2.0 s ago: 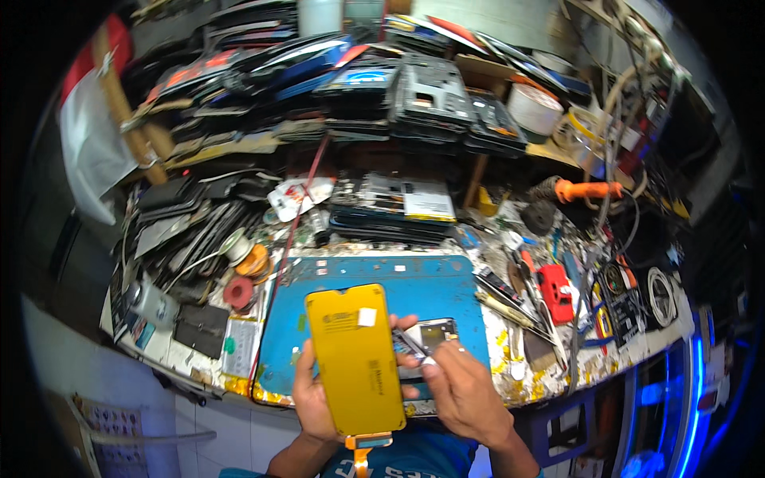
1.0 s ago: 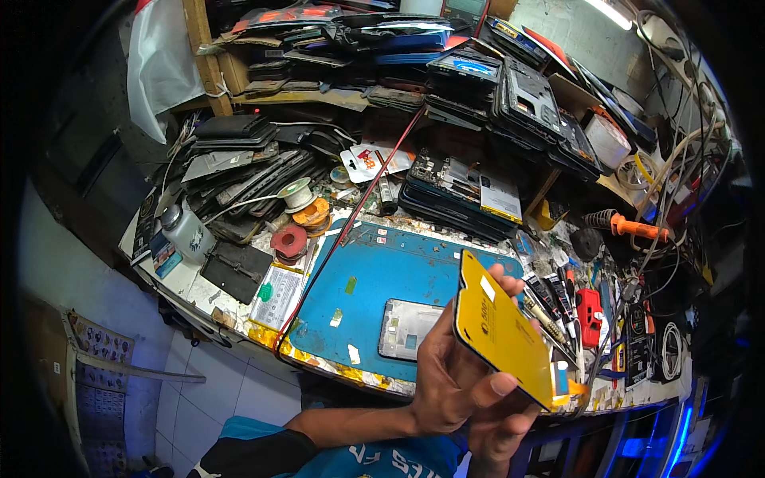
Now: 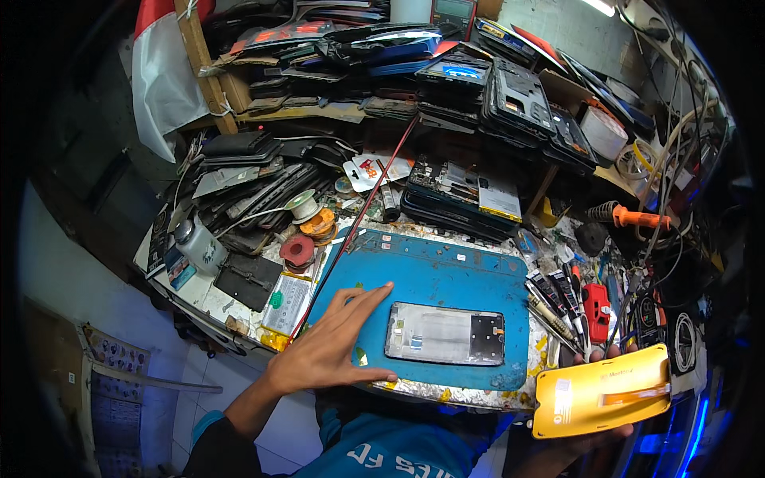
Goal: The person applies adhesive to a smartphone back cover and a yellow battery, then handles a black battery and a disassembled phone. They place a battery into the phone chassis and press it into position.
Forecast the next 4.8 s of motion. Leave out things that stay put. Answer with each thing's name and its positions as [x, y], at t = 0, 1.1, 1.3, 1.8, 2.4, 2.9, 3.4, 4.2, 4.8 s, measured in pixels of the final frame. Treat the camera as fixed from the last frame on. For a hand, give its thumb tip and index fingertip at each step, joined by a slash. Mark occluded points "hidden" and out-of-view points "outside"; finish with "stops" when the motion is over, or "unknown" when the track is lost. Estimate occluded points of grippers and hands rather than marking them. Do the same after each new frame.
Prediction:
phone screen panel with yellow back and flex cable: [601, 392] [565, 190] [538, 195] [543, 192] [534, 191] [532, 184] [632, 186] [559, 330] [543, 346]
disassembled phone chassis: [445, 335] [512, 320] [503, 322] [505, 320] [509, 322] [498, 319] [457, 300] [436, 312] [417, 301]
left hand: [391, 378]/[390, 282] [543, 362]/[495, 222] [529, 366]/[514, 286] [518, 340]/[510, 326] [500, 316]/[505, 292] [507, 363]/[499, 305] [467, 345]/[444, 267] [409, 342]/[432, 260] [411, 356]/[402, 255]
right hand: [634, 435]/[633, 351] [536, 227]/[609, 146] [508, 229]/[572, 147] [514, 227]/[575, 141] [507, 227]/[566, 140] [504, 225]/[573, 134] [578, 239]/[638, 164] [489, 393]/[573, 277] [480, 405]/[547, 292]

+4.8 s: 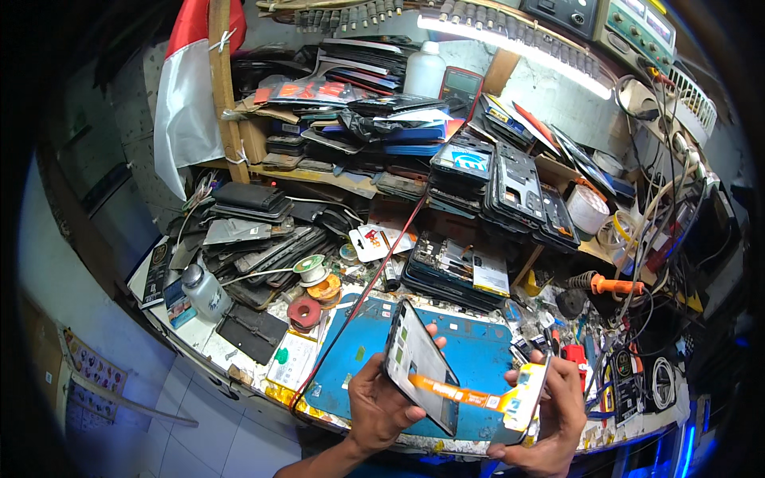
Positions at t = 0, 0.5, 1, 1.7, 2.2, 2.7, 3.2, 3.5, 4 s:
phone screen panel with yellow back and flex cable: [527, 402] [491, 403] [475, 403] [462, 416] [447, 411] [439, 414] [445, 419] [453, 417] [411, 412]
disassembled phone chassis: [421, 367] [424, 383] [406, 385] [399, 393] [392, 392] [392, 399] [389, 399] [386, 398] [373, 400]
left hand: [422, 413]/[407, 326] [433, 437]/[394, 341] [408, 431]/[389, 328] [381, 437]/[380, 317] [378, 435]/[388, 337] [376, 449]/[386, 345] [381, 452]/[383, 349] [379, 454]/[377, 349] [368, 444]/[371, 349]
right hand: [474, 451]/[531, 359] [462, 452]/[509, 373] [454, 444]/[487, 377] [437, 456]/[469, 392] [423, 449]/[451, 387] [420, 451]/[443, 391] [424, 458]/[448, 397] [428, 458]/[451, 396] [394, 453]/[403, 402]

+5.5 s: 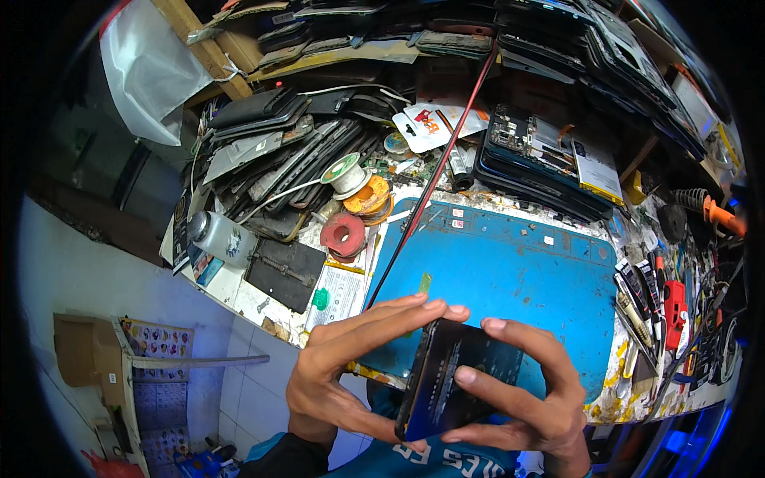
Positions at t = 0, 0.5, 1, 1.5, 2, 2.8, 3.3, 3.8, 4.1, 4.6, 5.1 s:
left hand: [430, 434]/[435, 303] [426, 463]/[427, 296] [427, 442]/[435, 302] [438, 465]/[434, 304] [441, 457]/[438, 305] [441, 450]/[433, 307] [442, 452]/[433, 311] [437, 449]/[432, 305] [442, 444]/[434, 306] [443, 444]/[431, 308] [438, 454]/[429, 310]
right hand: [447, 434]/[458, 374] [444, 439]/[437, 397] [437, 437]/[430, 399] [435, 441]/[429, 404] stops

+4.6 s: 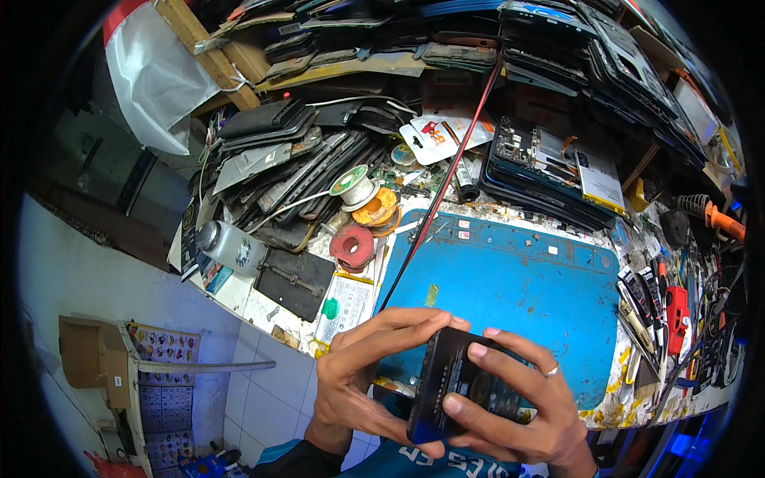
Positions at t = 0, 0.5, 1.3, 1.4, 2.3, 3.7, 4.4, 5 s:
phone screen panel with yellow back and flex cable: [467, 384] [465, 383] [466, 383] [465, 383] [466, 385] [506, 410] [527, 415] [520, 414]
left hand: [449, 448]/[438, 319] [444, 458]/[437, 321] [448, 448]/[439, 318] [448, 449]/[439, 318] [467, 455]/[418, 303] [455, 325]/[548, 342] outside/[424, 440] outside/[479, 475]
right hand: [444, 446]/[436, 412] [444, 446]/[433, 411] [446, 445]/[436, 403] [446, 445]/[435, 404] [447, 428]/[478, 399] outside outside/[542, 473] outside/[533, 476]

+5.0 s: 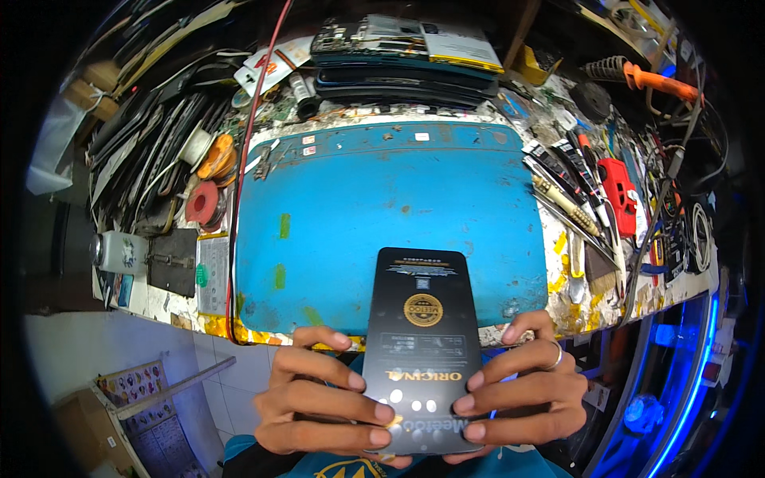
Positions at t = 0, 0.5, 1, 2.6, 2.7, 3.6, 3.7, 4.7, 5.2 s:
left hand: [414, 449]/[387, 436] [411, 449]/[386, 441] [396, 460]/[343, 443] [408, 460]/[324, 439] [409, 460]/[320, 439] [419, 455]/[409, 453] [422, 451]/[413, 447] [430, 443]/[411, 438] [434, 444]/[398, 441]
right hand: [443, 444]/[463, 428] [443, 443]/[458, 432] [447, 438]/[454, 438] [452, 451]/[466, 431] [453, 451]/[467, 433] [432, 436]/[443, 443] [431, 434]/[440, 442] [419, 439]/[450, 436] [438, 442]/[465, 430]

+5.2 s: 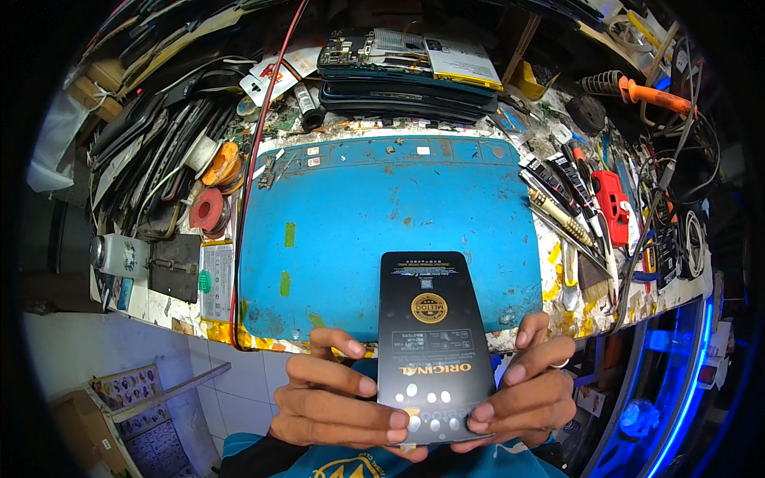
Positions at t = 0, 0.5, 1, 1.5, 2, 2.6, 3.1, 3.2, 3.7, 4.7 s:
phone screen panel with yellow back and flex cable: [432, 341] [430, 339] [430, 336] [421, 357] [443, 319] [441, 324] [446, 330] stops
left hand: [435, 445]/[402, 441] [430, 447]/[418, 439] [427, 444]/[404, 433] [333, 457]/[310, 390] [423, 376]/[384, 330] [405, 372]/[367, 342] [403, 374]/[355, 344] [404, 377]/[354, 344] [403, 381]/[363, 335] [409, 395]/[364, 349]
right hand: [439, 443]/[465, 430] [437, 443]/[451, 431] [434, 441]/[467, 426] [450, 343]/[519, 305] [466, 342]/[478, 320] [444, 362]/[450, 349] [448, 375]/[443, 366] [447, 376]/[441, 367] [445, 380]/[440, 361] [457, 379]/[456, 365]

